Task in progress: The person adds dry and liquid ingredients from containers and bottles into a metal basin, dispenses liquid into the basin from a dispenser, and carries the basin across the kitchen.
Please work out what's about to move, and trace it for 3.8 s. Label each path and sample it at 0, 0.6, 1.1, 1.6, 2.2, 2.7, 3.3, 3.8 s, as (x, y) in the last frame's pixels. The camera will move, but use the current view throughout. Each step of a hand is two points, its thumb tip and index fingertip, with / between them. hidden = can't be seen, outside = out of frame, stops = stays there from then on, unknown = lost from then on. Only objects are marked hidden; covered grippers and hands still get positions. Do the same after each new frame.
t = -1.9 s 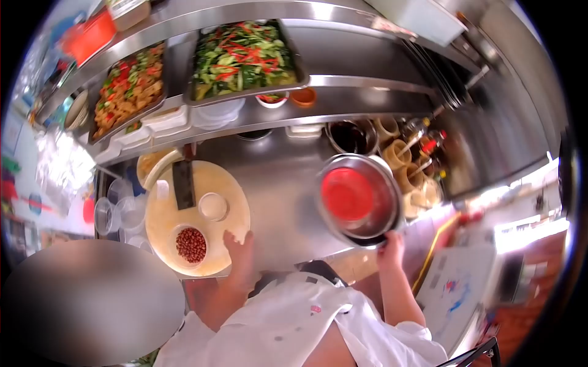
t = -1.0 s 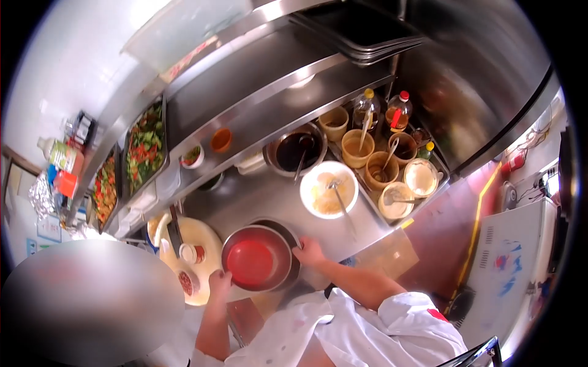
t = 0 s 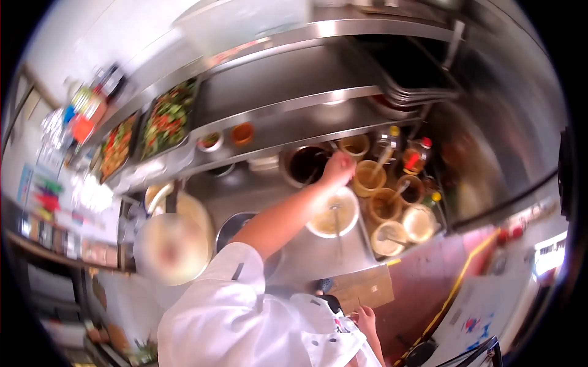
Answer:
small tub of white granules: (182, 229) (182, 229) (181, 230) (212, 248) (232, 252) (225, 252) (197, 251) (195, 243)
left hand: (355, 163)/(350, 162) (195, 201)/(178, 192) (184, 228)/(164, 231) (215, 258)/(196, 238) (231, 265)/(225, 245) (230, 262)/(213, 243) (200, 258)/(179, 241) (197, 244)/(178, 239)
right hand: (359, 308)/(359, 307) (310, 293)/(311, 290) (277, 260)/(291, 258) (273, 259)/(277, 260) (274, 262)/(280, 263) (276, 262)/(280, 263) (247, 187)/(256, 168) (230, 140)/(251, 122)

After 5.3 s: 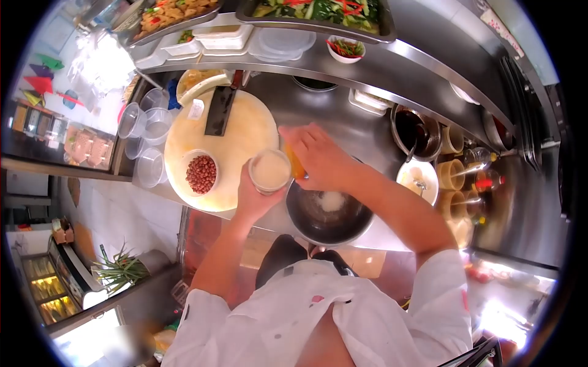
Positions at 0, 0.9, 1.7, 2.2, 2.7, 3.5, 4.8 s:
small tub of white granules: (269, 172) (282, 163) (431, 175) (430, 116) (401, 73) stops
orange tub lid: (294, 161) (282, 143) (459, 174) (447, 106) (409, 64) stops
left hand: (283, 188)/(257, 158) (287, 172)/(269, 135) (445, 189)/(456, 157) (452, 126)/(443, 97) (356, 169)/(352, 159) (256, 241)/(253, 236) (216, 337)/(216, 332)
right hand: (301, 177)/(285, 130) (275, 155)/(289, 123) (456, 195)/(470, 156) (466, 152)/(463, 137) (390, 202)/(388, 185) (257, 162)/(260, 144) (280, 256)/(280, 232)

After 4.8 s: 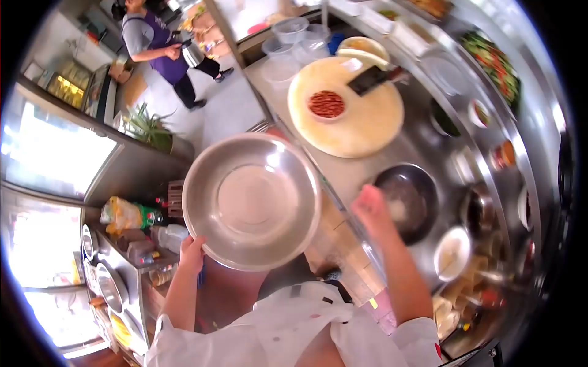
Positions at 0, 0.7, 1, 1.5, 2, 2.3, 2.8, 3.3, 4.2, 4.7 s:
dark metal mixing basin: (401, 204) (401, 204) (410, 191) (418, 156) (415, 165) (424, 185) (429, 200) (427, 199) (406, 172) (408, 177)
large shiny steel basin: (252, 202) (445, 305) (432, 317) (422, 264) (407, 240) (406, 233) (403, 229) (404, 229) (420, 297) (414, 231)
left hand: (203, 237)/(206, 233) (381, 217)/(374, 217) (374, 201)/(374, 200) (373, 172)/(376, 164) (367, 180)/(370, 156) (375, 189)/(392, 150) (388, 204)/(409, 166) (388, 205)/(407, 167) (387, 188)/(386, 186) (340, 220)/(349, 216)
right hand: (352, 207)/(364, 190) (425, 355)/(428, 352) (405, 365)/(410, 362) (423, 313)/(428, 308) (409, 285)/(413, 280) (402, 277)/(405, 272) (398, 272)/(401, 268) (398, 271)/(399, 267) (412, 344)/(419, 338) (410, 303)/(418, 297)

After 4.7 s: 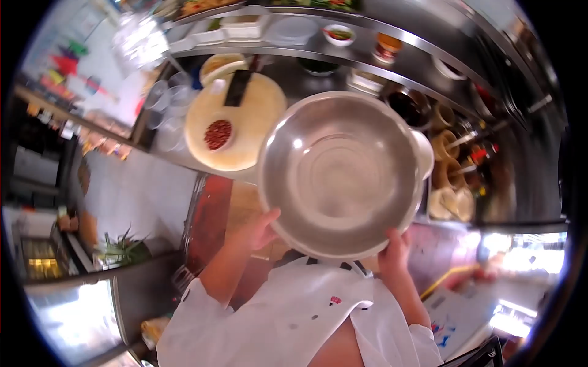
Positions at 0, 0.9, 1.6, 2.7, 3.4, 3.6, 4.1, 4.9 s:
dark metal mixing basin: (317, 134) (327, 136) (327, 136) (408, 142) (389, 141) (389, 142) (401, 140) (403, 146)
large shiny steel basin: (340, 174) (261, 207) hidden hidden hidden hidden hidden hidden
dark sauce bottle with red cap: (481, 153) (481, 153) (481, 153) (481, 153) (486, 152) (479, 153) (501, 145) (484, 146)
left hand: (276, 213)/(285, 204) (256, 226)/(255, 227) (302, 215)/(309, 213) (407, 179)/(404, 171) (395, 180)/(388, 173) (399, 178)/(391, 171) (408, 177)/(405, 172) (393, 181)/(380, 165)
right hand: (389, 226)/(393, 216) (391, 293)/(393, 296) (377, 276)/(376, 274) (470, 142)/(470, 145) (493, 143)/(490, 149) (483, 145)/(480, 147) (512, 149)/(507, 149) (446, 152)/(456, 149)

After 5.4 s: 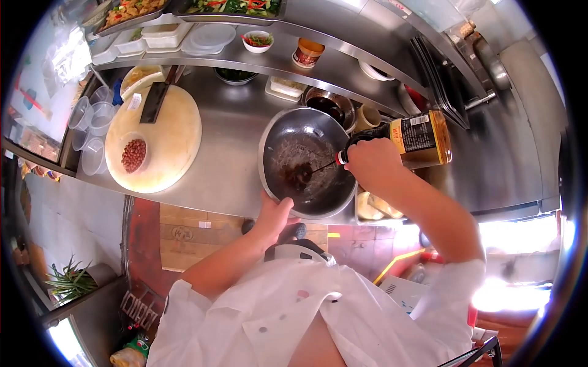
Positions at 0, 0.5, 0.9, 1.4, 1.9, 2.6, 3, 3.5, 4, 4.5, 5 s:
dark metal mixing basin: (308, 163) (295, 171) (287, 161) (294, 173) (253, 165) (257, 157) stops
dark sauce bottle with red cap: (404, 143) (369, 183) (438, 172) (460, 154) (416, 144) (410, 147) stops
orange-capped bottle of yellow liquid: hidden hidden hidden hidden hidden hidden hidden hidden outside hidden (439, 201)
left hand: (292, 202)/(277, 187) (280, 205)/(276, 196) (278, 201)/(280, 199) (297, 215)/(298, 206) (264, 205)/(264, 199) (364, 78)/(370, 41) outside outside outside outside (422, 232)/(429, 198)
right hand: (353, 166)/(361, 164) (385, 162)/(382, 174) (474, 184)/(469, 182) (474, 160)/(469, 162) (424, 145)/(419, 142) (489, 109)/(492, 103) (490, 25)/(494, 29) outside outside unknown

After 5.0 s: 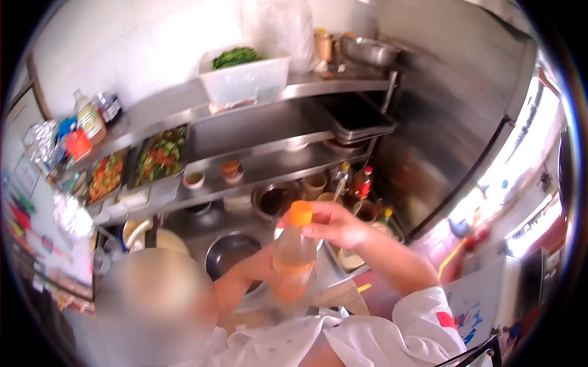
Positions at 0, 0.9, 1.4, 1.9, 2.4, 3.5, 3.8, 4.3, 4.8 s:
orange-capped bottle of yellow liquid: (294, 255) (261, 328) (206, 306) (206, 296) (204, 277) (235, 261) (230, 280) (220, 286) (221, 297)
left hand: (289, 284)/(311, 249) (268, 341)/(271, 317) (212, 320)/(219, 299) (216, 310)/(216, 291) (211, 288)/(200, 271) (237, 272)/(228, 255) (240, 284)/(234, 276) (202, 290)/(233, 276) (206, 303)/(243, 293)
right hand: (304, 232)/(285, 217) (268, 294)/(254, 288) (212, 275)/(200, 267) (206, 264)/(199, 259) (258, 256)/(262, 242) (379, 311)/(378, 312) (376, 303)/(374, 304) (279, 269)/(276, 267) (209, 265)/(209, 252)

